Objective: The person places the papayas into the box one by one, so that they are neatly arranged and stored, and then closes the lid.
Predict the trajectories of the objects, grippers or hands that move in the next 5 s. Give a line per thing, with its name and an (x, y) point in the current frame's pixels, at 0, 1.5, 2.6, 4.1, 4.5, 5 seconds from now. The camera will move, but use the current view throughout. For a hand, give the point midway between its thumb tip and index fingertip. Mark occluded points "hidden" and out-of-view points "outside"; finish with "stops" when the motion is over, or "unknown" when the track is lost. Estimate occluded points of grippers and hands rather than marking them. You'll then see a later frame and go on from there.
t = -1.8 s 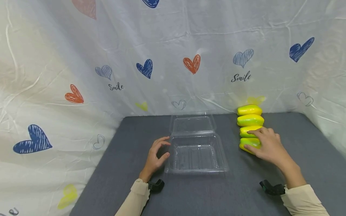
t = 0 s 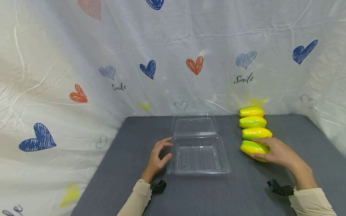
yellow-green papaya: (256, 151) (248, 143) (234, 143) (209, 144) (204, 143) (198, 143)
right hand: (251, 149) (245, 141) (231, 141) (206, 142) (202, 142) (196, 142)

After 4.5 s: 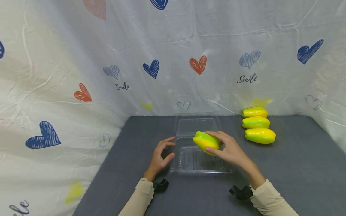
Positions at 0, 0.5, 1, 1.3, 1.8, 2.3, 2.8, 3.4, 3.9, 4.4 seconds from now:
yellow-green papaya: (207, 143) (201, 143) (195, 143) (193, 143) (190, 143) (187, 143) stops
right hand: (205, 141) (198, 142) (193, 142) (190, 142) (187, 142) (185, 142) (183, 142) (184, 143) (184, 143) (191, 144)

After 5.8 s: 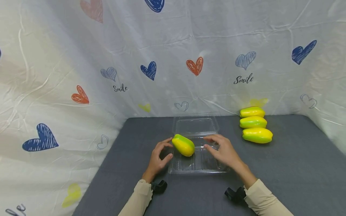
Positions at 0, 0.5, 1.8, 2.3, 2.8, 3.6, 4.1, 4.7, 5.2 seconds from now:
right hand: (203, 143) (209, 140) (229, 130) (237, 128) (243, 129) (251, 130) (251, 132) (247, 136) (247, 137)

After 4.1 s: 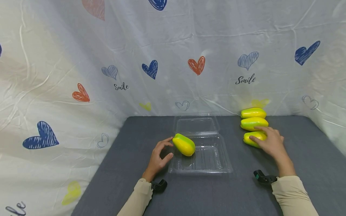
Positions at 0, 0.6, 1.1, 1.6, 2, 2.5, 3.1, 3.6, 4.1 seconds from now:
yellow-green papaya: (257, 139) (255, 139) (254, 139) (252, 137) (248, 137) (243, 135) (238, 134) (234, 134) (229, 135)
right hand: (252, 132) (248, 136) (247, 138) (246, 135) (243, 135) (239, 133) (234, 133) (229, 133) (224, 134)

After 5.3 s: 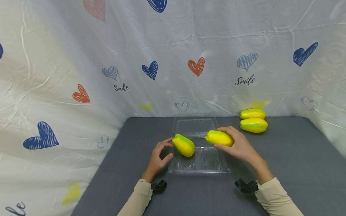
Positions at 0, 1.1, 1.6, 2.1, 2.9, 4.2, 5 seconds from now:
yellow-green papaya: (220, 139) (209, 145) (204, 149) (199, 153) (192, 157) (185, 160) (185, 161)
right hand: (215, 138) (204, 145) (199, 149) (193, 153) (187, 157) (182, 160) (182, 160)

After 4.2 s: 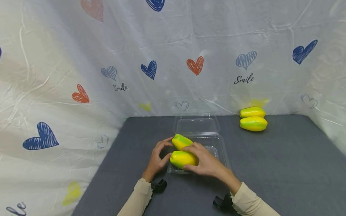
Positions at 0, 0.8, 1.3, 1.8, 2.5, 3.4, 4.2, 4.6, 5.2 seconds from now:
right hand: (181, 159) (181, 159) (183, 158) (185, 156) (192, 151) (203, 143) (207, 140) (211, 137) (214, 136)

